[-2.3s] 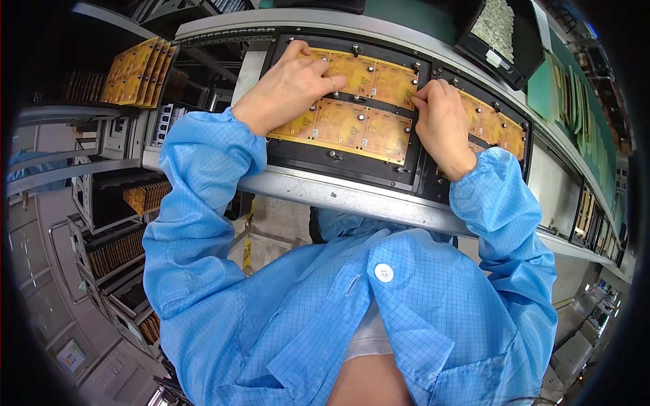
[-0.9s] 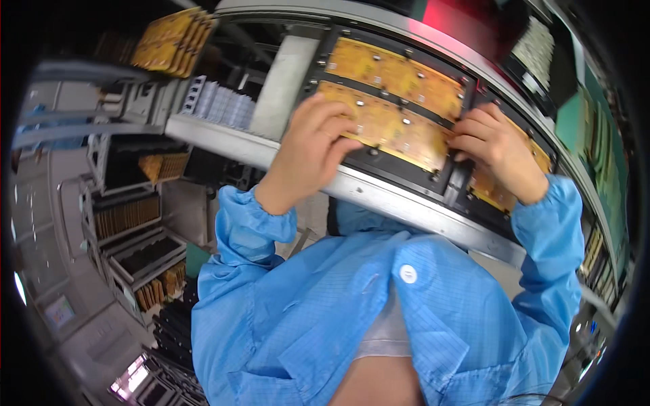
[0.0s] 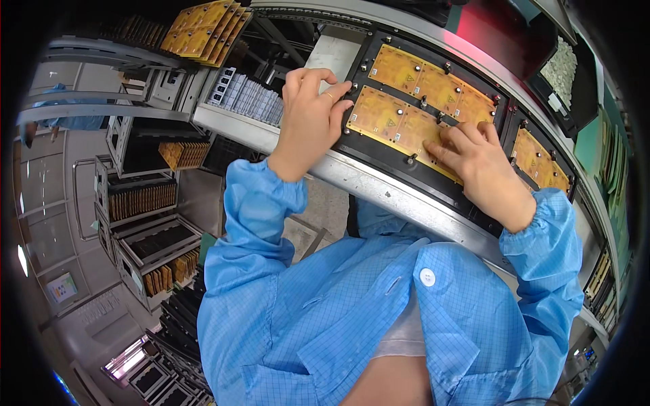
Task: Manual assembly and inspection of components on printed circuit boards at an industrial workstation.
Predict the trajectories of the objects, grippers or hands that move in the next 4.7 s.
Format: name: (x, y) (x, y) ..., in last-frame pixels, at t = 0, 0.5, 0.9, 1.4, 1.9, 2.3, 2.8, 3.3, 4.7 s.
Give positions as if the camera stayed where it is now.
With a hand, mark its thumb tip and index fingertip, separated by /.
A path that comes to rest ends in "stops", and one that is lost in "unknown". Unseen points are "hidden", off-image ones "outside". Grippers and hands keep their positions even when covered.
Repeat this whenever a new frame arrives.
black carrier tray with yellow circuit boards: (533, 178) (533, 178) (533, 178) (533, 178) (523, 181) (494, 159) stops
handful of small white connectors: hidden hidden hidden hidden hidden hidden hidden (499, 92) (483, 138)
left hand: (347, 107)/(346, 89) (353, 98)/(357, 93) (361, 70)/(360, 59) (352, 74)/(363, 66) (361, 72)/(379, 58) (519, 70)/(515, 63) (520, 41)/(516, 39) (494, 77)/(494, 89) (467, 86)/(464, 102)
right hand: (464, 165)/(436, 143) (454, 169)/(430, 146) (448, 169)/(429, 146) (450, 170)/(428, 149) (561, 180)/(557, 202) (528, 148)/(528, 159) (514, 56)/(511, 48) (513, 49)/(508, 44) (489, 121)/(486, 106)

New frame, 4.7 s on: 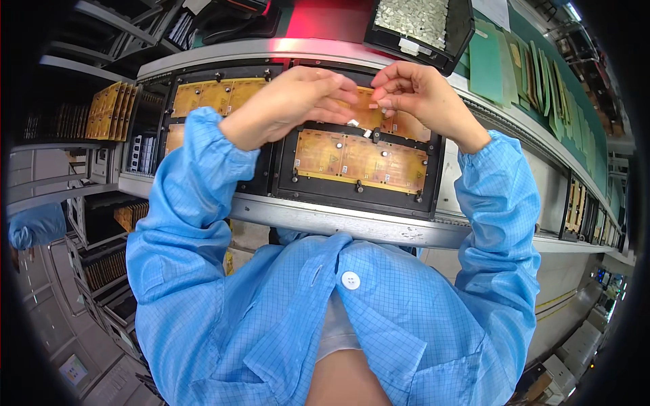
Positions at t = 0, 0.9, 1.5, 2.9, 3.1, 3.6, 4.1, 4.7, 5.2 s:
handful of small white connectors: hidden (313, 84) (221, 94) stops
left hand: (343, 76)/(353, 93) (297, 46)/(327, 57) (181, 73)/(214, 73) (206, 163)/(217, 154) (217, 163)/(227, 151) (306, 185)/(316, 171) (329, 117)/(340, 106) (355, 87)/(359, 82) (366, 84)/(366, 78)
right hand: (383, 102)/(377, 88) (352, 39)/(343, 33) (437, 31)/(439, 25) (451, 27)/(456, 24) (381, 38)/(381, 32) (414, 114)/(409, 106) (433, 96)/(425, 93) (421, 98)/(418, 92) (419, 102)/(418, 97)

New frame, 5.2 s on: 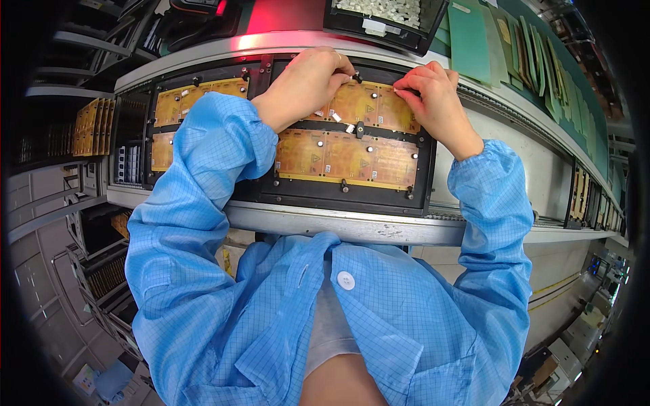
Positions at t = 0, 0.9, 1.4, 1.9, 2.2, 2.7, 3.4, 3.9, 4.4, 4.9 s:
left hand: (345, 78)/(345, 71) (344, 85)/(351, 78) (328, 116)/(331, 106) (352, 141)/(357, 134) (342, 104)/(345, 94) (340, 111)/(342, 102) (323, 133)/(326, 126) (326, 135)/(329, 127) (325, 111)/(327, 102) (338, 96)/(341, 87)
right hand: (404, 92)/(402, 86) (359, 122)/(363, 112) (420, 101)/(410, 87) (424, 128)/(419, 121) (416, 137)/(406, 128) (411, 135)/(409, 127) (379, 121)/(378, 113) (416, 115)/(412, 107) (391, 137)/(382, 128) (391, 131)/(388, 122)

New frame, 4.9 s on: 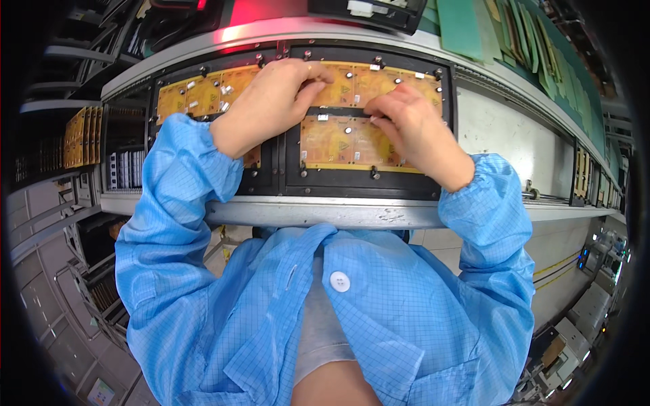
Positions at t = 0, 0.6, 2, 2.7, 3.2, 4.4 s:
green cover plate with white label: (459, 25) (450, 6) (393, 105) (400, 99) (391, 102) (391, 102)
left hand: (321, 86)/(324, 77) (307, 70)/(308, 65) (318, 58)/(328, 45) (257, 147)/(264, 133) (238, 171)/(231, 150) (226, 175)/(231, 161)
right hand: (380, 121)/(376, 112) (433, 31)/(465, 27) (383, 157)/(407, 126) (386, 136)/(412, 111) (463, 86)/(480, 76) (520, 49)/(527, 51)

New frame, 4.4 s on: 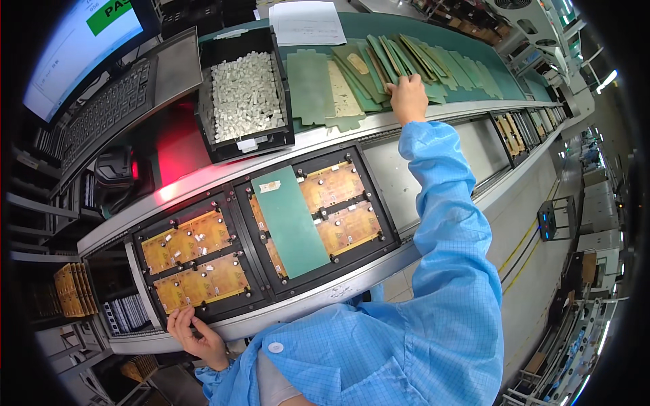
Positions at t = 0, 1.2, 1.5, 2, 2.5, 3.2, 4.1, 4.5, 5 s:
plain green cover plate: hidden hidden hidden hidden hidden hidden (394, 89) (429, 113) (261, 233)
green plate with torn brown sticker: hidden hidden (420, 61) (389, 65) (351, 76) stops
left hand: (192, 319)/(190, 310) (187, 318)/(189, 311) (187, 320)/(189, 313) (184, 316)/(186, 309) (182, 316)/(184, 311) (181, 315)/(182, 310) (185, 318)/(186, 310) (188, 299)/(187, 282) (255, 228)/(250, 215)
right hand: (391, 85)/(400, 81) (414, 82)/(421, 76) (437, 78)/(440, 79) (396, 89)/(412, 89) (403, 84)/(420, 81) (435, 100)/(434, 90) (432, 80)/(434, 77) (464, 144)/(451, 144) (318, 286)/(338, 230)

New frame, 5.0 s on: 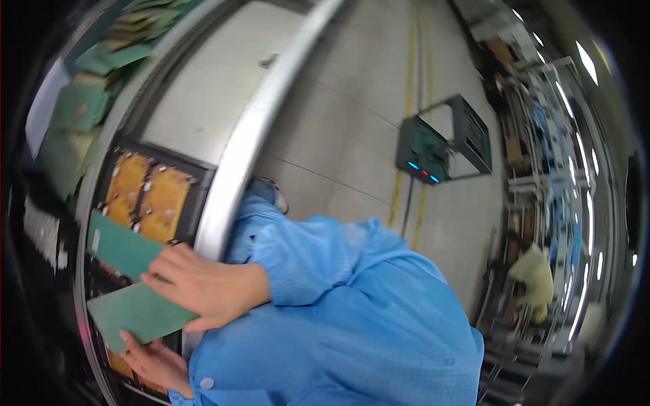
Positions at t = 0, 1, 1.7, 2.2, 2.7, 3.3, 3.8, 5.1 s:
black carrier tray with yellow circuit boards: (140, 231) (140, 231) (140, 231) (140, 231) (140, 231) (187, 176) (119, 296) (119, 296)
plain green cover plate: (142, 313) (138, 203) (125, 218) (120, 275) stops
left hand: (122, 331)/(116, 318) outside/(158, 403) (167, 404)/(159, 395) (155, 395)/(145, 381) outside/(181, 400) outside outside (127, 346)/(124, 344)
right hand: (194, 335)/(148, 278) (196, 211)/(184, 169) (195, 207)/(184, 170) (194, 166)/(154, 189) (165, 130)/(146, 135) (233, 86)/(229, 80) (233, 144)/(186, 178) (136, 321)/(127, 319)

